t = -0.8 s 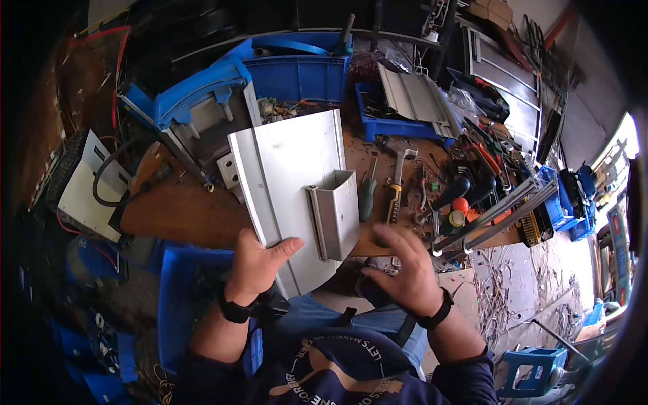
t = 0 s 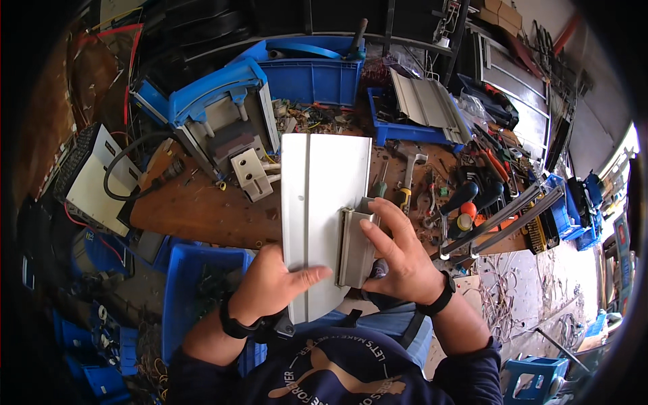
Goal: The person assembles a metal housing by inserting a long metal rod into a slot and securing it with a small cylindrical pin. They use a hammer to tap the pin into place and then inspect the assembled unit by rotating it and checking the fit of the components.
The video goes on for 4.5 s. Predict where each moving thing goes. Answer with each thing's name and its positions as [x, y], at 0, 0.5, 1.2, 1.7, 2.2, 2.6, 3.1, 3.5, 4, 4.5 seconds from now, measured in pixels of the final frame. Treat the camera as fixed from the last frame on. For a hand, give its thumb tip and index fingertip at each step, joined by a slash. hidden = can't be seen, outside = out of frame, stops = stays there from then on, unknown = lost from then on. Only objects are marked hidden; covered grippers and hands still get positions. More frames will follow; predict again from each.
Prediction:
curved aluminium panel with rectangular tube bracket: [324, 223] [343, 209] [338, 218] [332, 223] [334, 222] [331, 224] [335, 225] [338, 231] [331, 239] [332, 243]
left hand: [330, 273]/[325, 248] [330, 300]/[326, 267] [325, 277]/[327, 259] [319, 266]/[327, 248] [317, 262]/[329, 248] [314, 266]/[326, 250] [315, 277]/[324, 264] [312, 290]/[318, 278] [305, 300]/[308, 292] [305, 304]/[308, 296]
right hand: [367, 278]/[361, 221] [371, 276]/[380, 211] [355, 273]/[374, 203] [350, 270]/[367, 204] [347, 271]/[361, 222] [345, 271]/[359, 224] [346, 277]/[364, 220] [351, 280]/[368, 212] [353, 276]/[363, 222] [350, 278]/[361, 229]

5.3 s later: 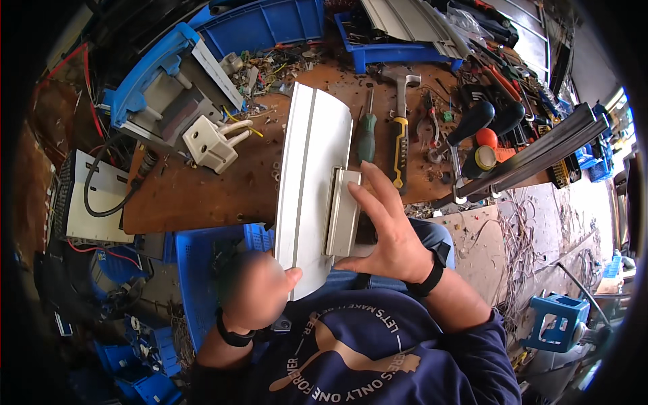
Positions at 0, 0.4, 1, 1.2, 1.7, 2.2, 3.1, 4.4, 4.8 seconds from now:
curved aluminium panel with rectangular tube bracket: [316, 190] [316, 193] [312, 197] [313, 196] [309, 198] [304, 198] [307, 232] [268, 218] [281, 223]
left hand: [295, 272]/[302, 253] [299, 273]/[304, 250] [298, 276]/[304, 256] [300, 276]/[306, 255] [293, 277]/[298, 260] [285, 274]/[291, 256] [297, 313]/[295, 290] [234, 280]/[219, 240] [256, 278]/[241, 243]
right hand: [348, 261]/[351, 182] [345, 260]/[348, 181] [344, 259]/[339, 192] [344, 259]/[341, 194] [342, 261]/[336, 194] [343, 255]/[343, 181] [345, 276]/[335, 272] [319, 274]/[338, 185] [315, 260]/[336, 194]

